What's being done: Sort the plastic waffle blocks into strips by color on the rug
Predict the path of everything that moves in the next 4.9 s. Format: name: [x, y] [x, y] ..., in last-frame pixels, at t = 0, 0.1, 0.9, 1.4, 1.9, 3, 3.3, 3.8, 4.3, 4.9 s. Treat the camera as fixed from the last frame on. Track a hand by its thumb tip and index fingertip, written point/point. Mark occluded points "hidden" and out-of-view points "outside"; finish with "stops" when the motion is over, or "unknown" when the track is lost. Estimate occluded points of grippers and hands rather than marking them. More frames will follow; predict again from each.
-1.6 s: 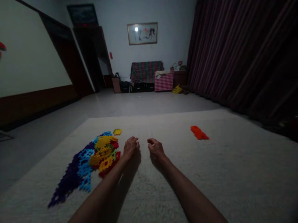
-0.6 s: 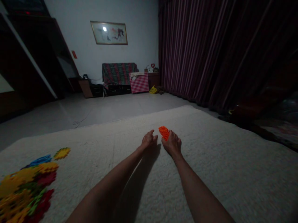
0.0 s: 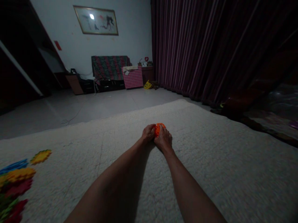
bunch of orange waffle blocks: [158, 130] [156, 131] [140, 143] [137, 148] [113, 173] outside stops
left hand: [154, 128]/[156, 125] [151, 130]/[154, 127] [132, 138]/[136, 134] [134, 146]/[138, 140] [114, 168]/[120, 158] [60, 171]/[67, 161] [73, 176]/[78, 172] [72, 179]/[78, 173] [73, 179]/[79, 174] [57, 178]/[65, 170]
right hand: [157, 135]/[159, 125] [155, 137]/[155, 127] [154, 130]/[153, 128] [138, 152]/[137, 139] [116, 173]/[113, 159] [83, 169]/[77, 166] [99, 166]/[92, 166] [98, 168]/[92, 167] [97, 163]/[93, 165] [99, 152]/[98, 151]

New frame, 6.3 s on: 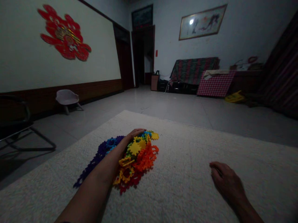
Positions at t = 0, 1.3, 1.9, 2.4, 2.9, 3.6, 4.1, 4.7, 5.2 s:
pile of multicolored waffle blocks: [130, 159] [144, 166] [146, 166] [155, 167] [163, 171] [159, 172] [165, 175] [172, 179] [170, 181]
left hand: [146, 131]/[146, 132] [120, 129]/[121, 129] [121, 131]/[123, 132] [143, 129]/[146, 129] [155, 125]/[155, 126] [139, 131]/[139, 131] [159, 134]/[159, 132] [167, 135]/[169, 139] [147, 146]/[149, 144]
right hand: [214, 168]/[210, 165] [213, 169]/[210, 166] [213, 169]/[210, 166] [213, 169]/[210, 166] [213, 168]/[210, 166] [213, 168]/[209, 165] [212, 167]/[208, 164] [199, 160]/[199, 154] [200, 160]/[199, 154]

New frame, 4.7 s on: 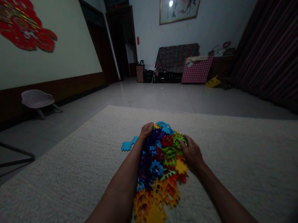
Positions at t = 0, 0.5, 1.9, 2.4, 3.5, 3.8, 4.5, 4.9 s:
pile of multicolored waffle blocks: [159, 162] [157, 164] [159, 163] [158, 162] [162, 167] stops
left hand: [152, 123]/[154, 127] [133, 137]/[135, 135] [152, 131]/[155, 129] [144, 127]/[146, 126] [150, 128]/[153, 130] [154, 135]/[155, 132] [155, 134]/[155, 130] [178, 149]/[180, 139]
right hand: [181, 141]/[181, 136] [181, 141]/[181, 136] [179, 142]/[178, 133] [187, 141]/[185, 137] [186, 146]/[184, 140] [187, 146]/[186, 141] [174, 166]/[173, 153] [186, 148]/[183, 141]

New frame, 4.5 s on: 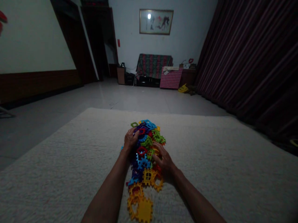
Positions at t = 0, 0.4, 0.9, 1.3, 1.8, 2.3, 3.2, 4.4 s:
orange waffle block: hidden hidden hidden hidden hidden [162, 138] [177, 135] [184, 133]
left hand: [139, 131]/[139, 128] [157, 141]/[158, 134] [151, 138]/[154, 134] [158, 143]/[161, 136] [158, 143]/[161, 135] [158, 141]/[160, 137] [149, 130]/[151, 128] [137, 127]/[138, 124]
right hand: [154, 154]/[153, 144] [162, 140]/[161, 135] [160, 145]/[159, 136] [160, 143]/[159, 133] [161, 141]/[162, 131] [160, 141]/[160, 133] [176, 134]/[174, 133] [165, 134]/[163, 130]

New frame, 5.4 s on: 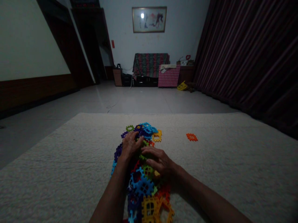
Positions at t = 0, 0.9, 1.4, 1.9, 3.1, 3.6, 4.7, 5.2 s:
orange waffle block: [151, 144] [151, 144] [155, 141] [170, 137] [190, 134] [191, 136] stops
orange waffle block: hidden hidden [168, 172] [168, 172] [168, 172] [168, 172] hidden [197, 144]
left hand: [142, 137]/[140, 132] [141, 142]/[142, 140] [141, 142]/[143, 141] [141, 141]/[143, 141] [141, 141]/[143, 140] [140, 143]/[142, 144] stops
right hand: [147, 162]/[141, 155] [151, 144]/[154, 145] [158, 142]/[157, 140] [175, 136]/[173, 135] [188, 135]/[191, 129] [159, 148]/[156, 149] unknown

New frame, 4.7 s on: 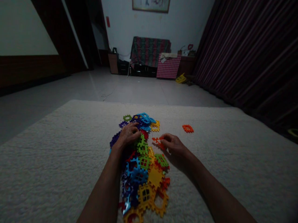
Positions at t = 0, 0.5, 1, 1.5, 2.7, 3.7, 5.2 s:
pile of multicolored waffle blocks: [140, 161] [140, 161] [140, 161] [138, 166] [136, 168] [137, 172] [137, 172]
green waffle block: [162, 161] [162, 161] [162, 161] [163, 161] [159, 159] [159, 151] [157, 161]
left hand: [139, 132]/[139, 137] [139, 132]/[139, 136] [159, 150]/[159, 144] [163, 192]/[163, 158] [157, 168]/[155, 155] [144, 153]/[149, 145] [147, 160]/[152, 156]

